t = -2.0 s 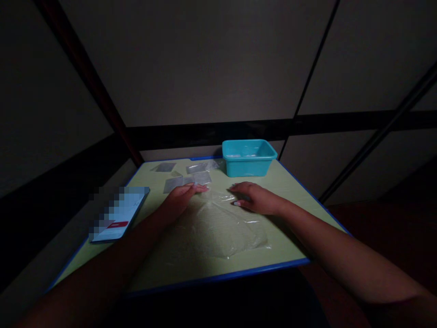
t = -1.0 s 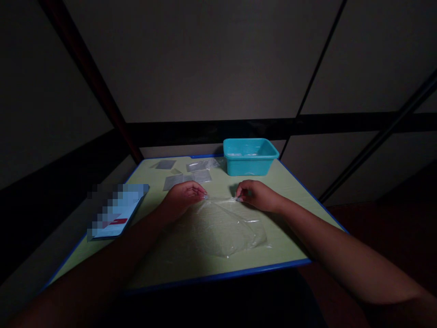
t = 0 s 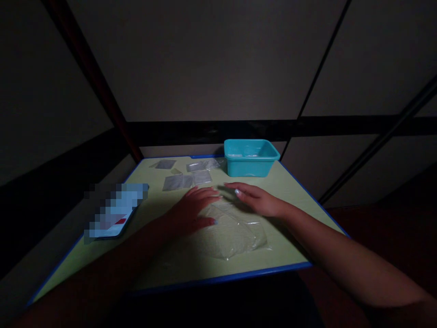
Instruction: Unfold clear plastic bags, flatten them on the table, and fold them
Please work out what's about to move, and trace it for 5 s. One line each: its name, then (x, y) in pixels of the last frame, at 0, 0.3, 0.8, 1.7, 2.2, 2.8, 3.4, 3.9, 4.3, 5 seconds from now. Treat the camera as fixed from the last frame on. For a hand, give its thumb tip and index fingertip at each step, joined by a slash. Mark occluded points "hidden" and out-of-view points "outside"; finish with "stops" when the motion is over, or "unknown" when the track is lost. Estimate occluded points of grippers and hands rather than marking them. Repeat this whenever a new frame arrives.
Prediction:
large clear plastic bag: (220, 232) (220, 232) (220, 232) (220, 232) (220, 232) (220, 232) (220, 232) (220, 232) (220, 232) (223, 221)
left hand: (218, 222)/(221, 201) (218, 239)/(223, 202) (218, 236)/(220, 203) (218, 232)/(223, 199) (218, 235)/(222, 198) (219, 225)/(223, 191) (218, 227)/(221, 190) (217, 232)/(223, 203) (218, 231)/(224, 197) (216, 223)/(221, 196)
right hand: (235, 195)/(224, 188) (236, 222)/(224, 201) (235, 220)/(225, 199) (231, 222)/(222, 193) (237, 217)/(231, 192) (234, 219)/(228, 190) unknown

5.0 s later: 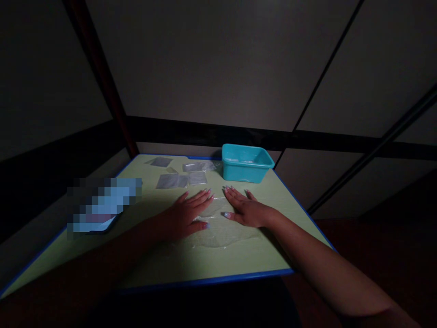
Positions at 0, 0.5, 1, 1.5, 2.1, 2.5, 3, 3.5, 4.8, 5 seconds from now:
left hand: (208, 225)/(214, 198) (206, 243)/(213, 204) (207, 239)/(214, 202) (207, 219)/(212, 194) (205, 206)/(209, 192) (203, 218)/(210, 198) (204, 220)/(210, 197) (204, 213)/(208, 194) (197, 196)/(205, 190) (183, 181)/(199, 187)
right hand: (224, 217)/(223, 190) (225, 228)/(221, 193) (233, 246)/(222, 197) (234, 240)/(225, 194) stops

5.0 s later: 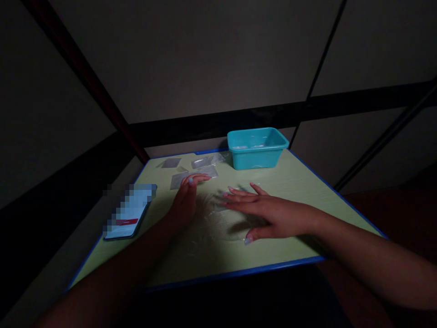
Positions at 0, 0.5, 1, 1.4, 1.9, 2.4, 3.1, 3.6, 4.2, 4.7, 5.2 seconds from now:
left hand: (192, 179)/(210, 181) (186, 177)/(207, 182) (187, 179)/(208, 183) (191, 179)/(210, 184) (195, 174)/(202, 181) (200, 187)/(194, 188) (203, 192)/(196, 193) (200, 180)/(197, 192) (203, 184)/(195, 193) (204, 193)/(193, 196) (199, 179)/(193, 192)
right hand: (247, 243)/(221, 204) (257, 287)/(220, 250) (252, 275)/(224, 247) (253, 279)/(223, 248) (251, 267)/(219, 227) (246, 198)/(238, 178) unknown

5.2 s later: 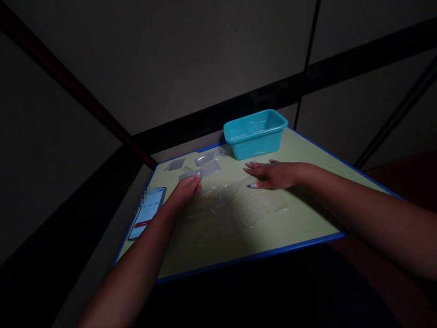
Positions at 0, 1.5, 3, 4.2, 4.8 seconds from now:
left hand: (202, 175)/(200, 188) (168, 166)/(175, 186) (172, 167)/(178, 183) (183, 167)/(183, 186) (186, 166)/(185, 184)

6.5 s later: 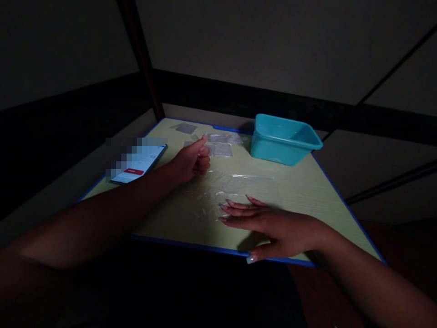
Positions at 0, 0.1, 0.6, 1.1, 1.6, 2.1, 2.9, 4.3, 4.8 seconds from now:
large clear plastic bag: (229, 198) (229, 198) (229, 198) (229, 198) (229, 198) (229, 198) (233, 199) (234, 198) (237, 189)
left hand: (206, 137)/(198, 154) (206, 137)/(199, 154) (208, 137)/(199, 155) (208, 137)/(199, 155) (207, 136)/(199, 155) (212, 139)/(202, 158) (212, 174)/(205, 168) (214, 172)/(208, 172) (215, 164)/(210, 164)
right hand: (251, 264)/(221, 222) (251, 264)/(221, 221) (248, 273)/(217, 227) (249, 280)/(216, 228) (229, 267)/(206, 226) (250, 219)/(234, 191) (260, 182)/(267, 181) (265, 179)/(268, 179) (267, 172)/(270, 173)

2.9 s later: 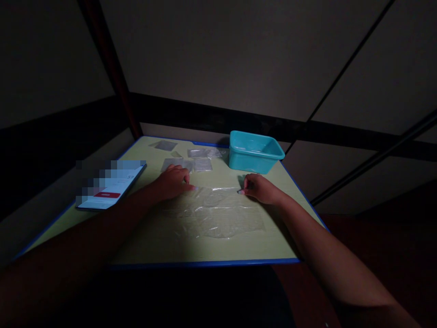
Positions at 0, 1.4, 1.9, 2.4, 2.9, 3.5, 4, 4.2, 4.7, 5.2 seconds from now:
large clear plastic bag: (216, 211) (216, 211) (218, 201) (219, 206) (221, 212) (219, 216) (219, 217) (219, 217) (215, 216) (212, 214)
left hand: (194, 189)/(187, 184) (195, 187)/(190, 188) (196, 179)/(191, 180) (192, 196)/(188, 195) (192, 214)/(187, 213) (206, 220)/(208, 218) (210, 255)/(232, 226) (209, 251)/(230, 226) (202, 211)/(225, 212) (206, 186)/(215, 201)
right hand: (240, 192)/(246, 190) (243, 189)/(246, 189) (244, 182)/(247, 183) (250, 194)/(253, 192) (256, 212)/(258, 208) (253, 221)/(256, 219) (253, 218)/(256, 217) (255, 222)/(257, 219) (228, 214)/(216, 190) (222, 213)/(213, 188)

